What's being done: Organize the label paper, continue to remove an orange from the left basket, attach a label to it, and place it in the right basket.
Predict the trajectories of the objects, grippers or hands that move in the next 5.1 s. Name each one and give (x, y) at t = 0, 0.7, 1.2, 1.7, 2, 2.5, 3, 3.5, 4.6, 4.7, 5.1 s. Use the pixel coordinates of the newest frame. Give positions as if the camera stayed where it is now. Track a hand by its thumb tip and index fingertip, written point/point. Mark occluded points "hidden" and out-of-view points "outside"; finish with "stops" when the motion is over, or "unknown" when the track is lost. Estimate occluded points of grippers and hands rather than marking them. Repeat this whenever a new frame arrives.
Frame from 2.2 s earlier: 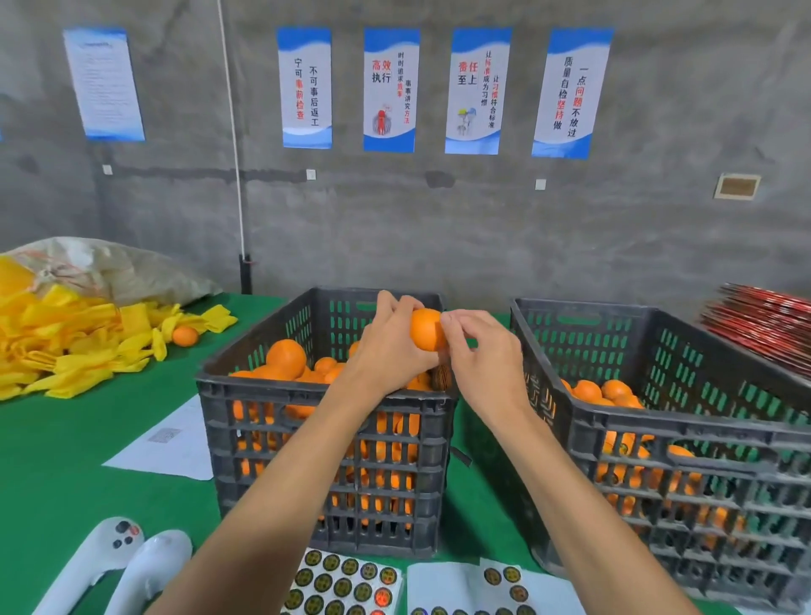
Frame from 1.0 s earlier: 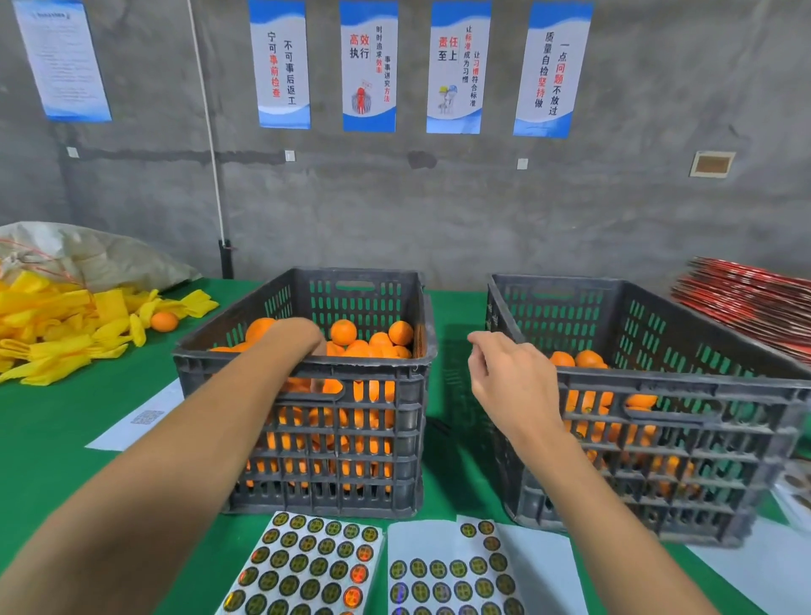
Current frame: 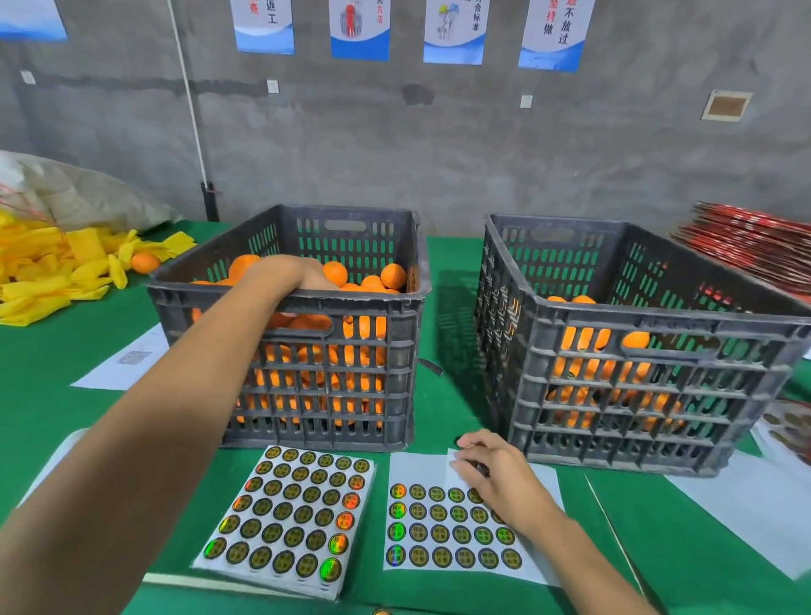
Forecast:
orange: hidden hidden hidden hidden (355, 258) (384, 221) (535, 213) hidden hidden hidden hidden
partly used label sheet: (454, 512) (449, 518) (449, 519) (449, 519) (443, 449) (443, 449) (443, 449) (443, 449) (449, 507) (448, 507) (450, 497)
small round sticker: hidden hidden hidden (468, 433) (449, 281) (419, 199) hidden hidden hidden hidden hidden
left hand: (347, 310)/(312, 313) (358, 302)/(318, 294) (359, 301)/(319, 297) (368, 297)/(325, 302) (376, 258)/(353, 257) (405, 244)/(388, 195) (385, 297)/(383, 265) (349, 309)/(337, 292) (389, 276)/(389, 258) stops
right hand: (454, 461)/(456, 451) (442, 465)/(444, 461) (445, 458)/(449, 469) (475, 430)/(476, 441) (458, 280)/(453, 293) (416, 199)/(407, 235) (541, 237)/(546, 197) (524, 247)/(527, 253) (456, 450)/(471, 461) stops

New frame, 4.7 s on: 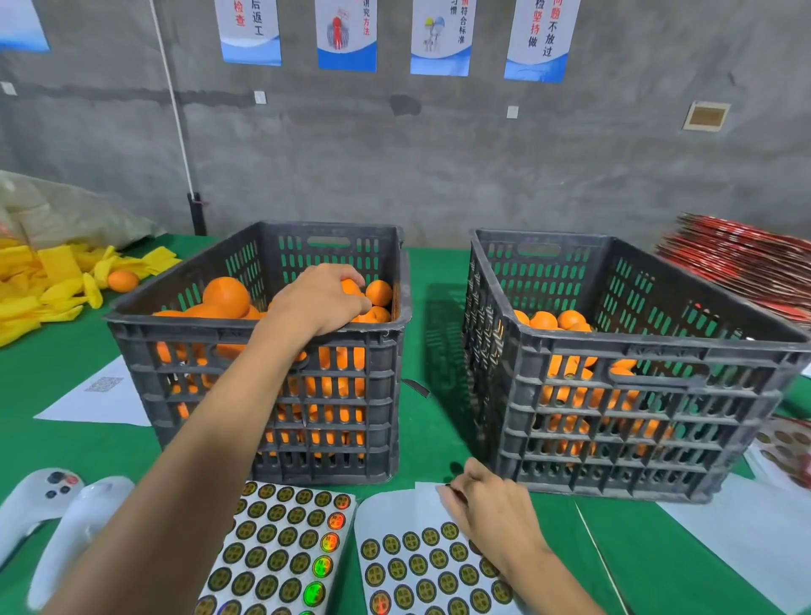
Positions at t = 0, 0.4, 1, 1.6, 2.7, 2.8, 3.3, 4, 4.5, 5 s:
orange: (350, 292) (348, 289) (349, 291) (350, 289) (348, 289) (349, 290) (348, 289) (379, 248) (417, 242) (551, 270)
orange: (226, 298) (226, 298) (226, 298) (226, 298) (226, 298) (226, 298) (226, 298) (226, 298) (226, 298) (265, 283)
partly used label sheet: (428, 558) (430, 548) (423, 549) (426, 546) (420, 549) (420, 549) (412, 468) stops
left hand: (369, 298)/(368, 280) (368, 298)/(368, 278) (371, 299)/(369, 279) (369, 300)/(369, 279) (368, 299)/(367, 278) (368, 298)/(366, 277) (368, 297)/(365, 276) (396, 268)/(388, 213) (410, 277)/(404, 213) (252, 304)/(245, 293)
right hand: (438, 483)/(457, 492) (439, 483)/(457, 498) (448, 483)/(456, 496) (444, 482)/(456, 496) (445, 509)/(452, 513) (459, 545)/(459, 524) (475, 475)/(473, 482) (410, 228)/(403, 232) (399, 242)/(427, 219) (561, 281)/(557, 254)

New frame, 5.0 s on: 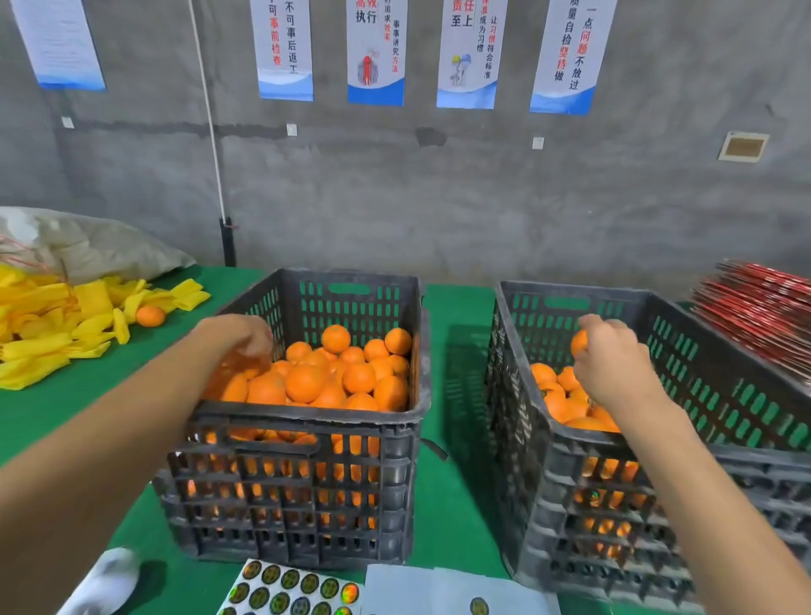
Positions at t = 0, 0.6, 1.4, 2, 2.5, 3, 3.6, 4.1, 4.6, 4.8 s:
orange: (281, 351) (341, 340) (388, 379) (384, 380) (382, 378) (396, 341) (464, 324) hidden hidden hidden
orange: hidden hidden hidden hidden hidden hidden hidden hidden (364, 332) (388, 355)
partly used label sheet: (431, 599) (431, 599) outside outside outside outside stops
small round sticker: (479, 606) (479, 606) (479, 606) hidden hidden (469, 318) hidden hidden hidden hidden
left hand: (268, 362)/(262, 348) (364, 334)/(343, 305) (408, 369)/(382, 337) (404, 368)/(379, 334) (402, 370)/(378, 334) (424, 344)/(390, 297) (459, 353)/(451, 283) (340, 391)/(340, 359) (385, 346)/(370, 313) (416, 362)/(394, 330)
right hand: (595, 358)/(590, 325) (585, 342)/(572, 332) outside/(469, 588) outside/(470, 590) (491, 592)/outside (480, 316)/(472, 324) (443, 321)/(479, 291) (602, 339)/(601, 338) (523, 393)/(520, 387) (477, 494)/(481, 492)

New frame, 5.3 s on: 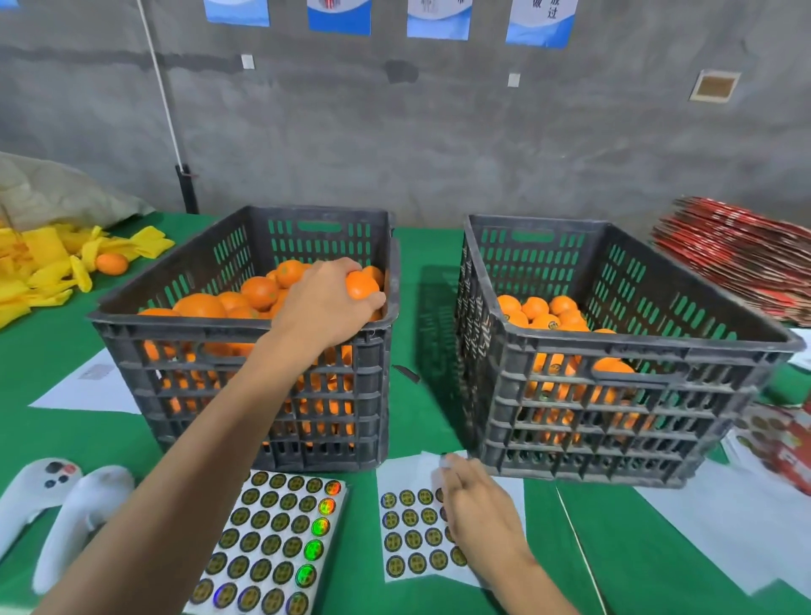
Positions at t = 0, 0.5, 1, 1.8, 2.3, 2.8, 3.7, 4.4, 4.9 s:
orange: (361, 288) (358, 290) (357, 289) (357, 288) (362, 268) (393, 265) (541, 254) hidden hidden
partly used label sheet: (435, 516) (429, 514) (433, 513) (432, 512) (437, 492) (437, 492) (437, 492) (437, 492) (433, 513)
small round sticker: hidden hidden hidden (386, 491) (439, 326) (427, 242) hidden hidden hidden
left hand: (383, 290)/(361, 266) (380, 291)/(358, 268) (378, 289)/(355, 264) (377, 288)/(352, 259) (390, 270)/(355, 232) (409, 287)/(391, 228) (364, 267)/(372, 249) (322, 297)/(327, 260) (370, 291)/(345, 257)
right hand: (459, 502)/(442, 484) (386, 509)/(386, 486) (382, 504)/(386, 495) (386, 488)/(396, 499) (442, 325)/(441, 336) (435, 243)/(436, 249) (541, 261)/(558, 264) (463, 342)/(456, 332) (400, 512)/(396, 472)

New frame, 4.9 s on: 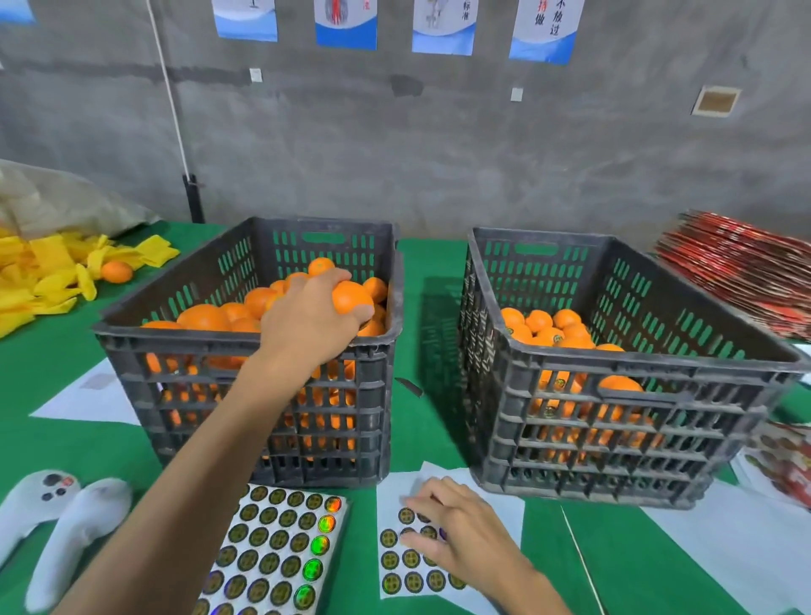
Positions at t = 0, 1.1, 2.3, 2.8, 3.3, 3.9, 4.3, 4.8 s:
orange: (351, 302) (353, 305) (352, 305) (353, 304) (370, 295) (458, 248) (575, 285) hidden
left hand: (373, 304)/(348, 270) (373, 307)/(352, 271) (371, 305)/(347, 266) (372, 306)/(348, 266) (391, 308)/(370, 255) (436, 290)/(449, 227) (310, 332)/(310, 304) (342, 307)/(304, 293)
right hand: (401, 531)/(398, 488) (392, 524)/(401, 501) (402, 504)/(414, 517) (407, 500)/(420, 511) (442, 329)/(439, 343) (425, 250)/(475, 227) (555, 282)/(586, 260) (468, 346)/(463, 347)

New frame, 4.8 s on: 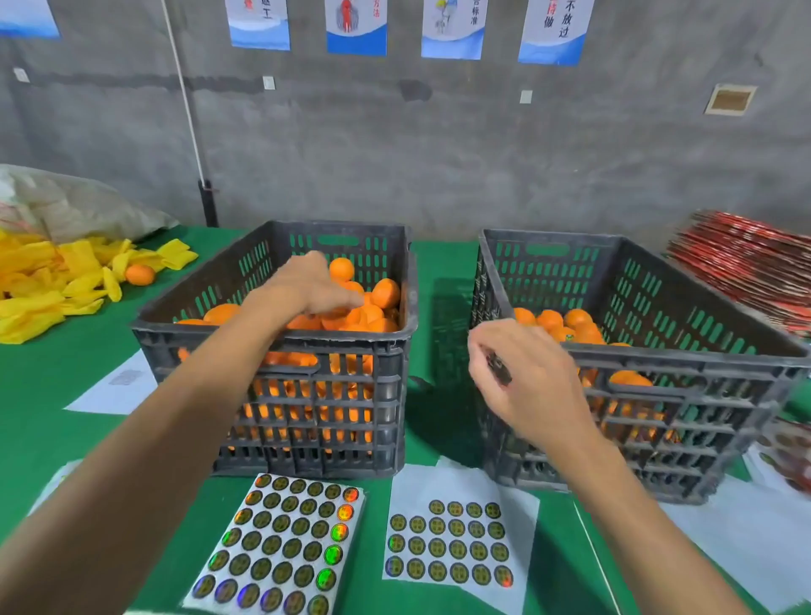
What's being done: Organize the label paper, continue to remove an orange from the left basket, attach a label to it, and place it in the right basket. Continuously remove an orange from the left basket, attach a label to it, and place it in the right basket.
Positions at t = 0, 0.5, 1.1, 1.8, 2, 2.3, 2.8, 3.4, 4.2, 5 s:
orange: (348, 295) (383, 294) (382, 299) (383, 297) (384, 298) (384, 298) (383, 290) (399, 278) (561, 275) hidden
partly used label sheet: (449, 527) (447, 527) (447, 522) (446, 523) (448, 520) (452, 523) (453, 511) stops
left hand: (360, 305)/(323, 292) (404, 296)/(374, 285) (403, 304)/(375, 292) (403, 306)/(374, 306) (405, 305)/(376, 281) (404, 304)/(371, 273) (405, 292)/(378, 273) (415, 259)/(391, 263) (303, 336)/(313, 308) (463, 352)/(433, 293)
right hand: (482, 341)/(477, 342) (428, 519)/(427, 494) (428, 514)/(433, 502) (428, 507)/(437, 506) (431, 502)/(435, 507) (437, 501)/(435, 502) (453, 426)/(454, 439) (427, 277)/(421, 252) (552, 291)/(579, 251) (499, 365)/(497, 351)

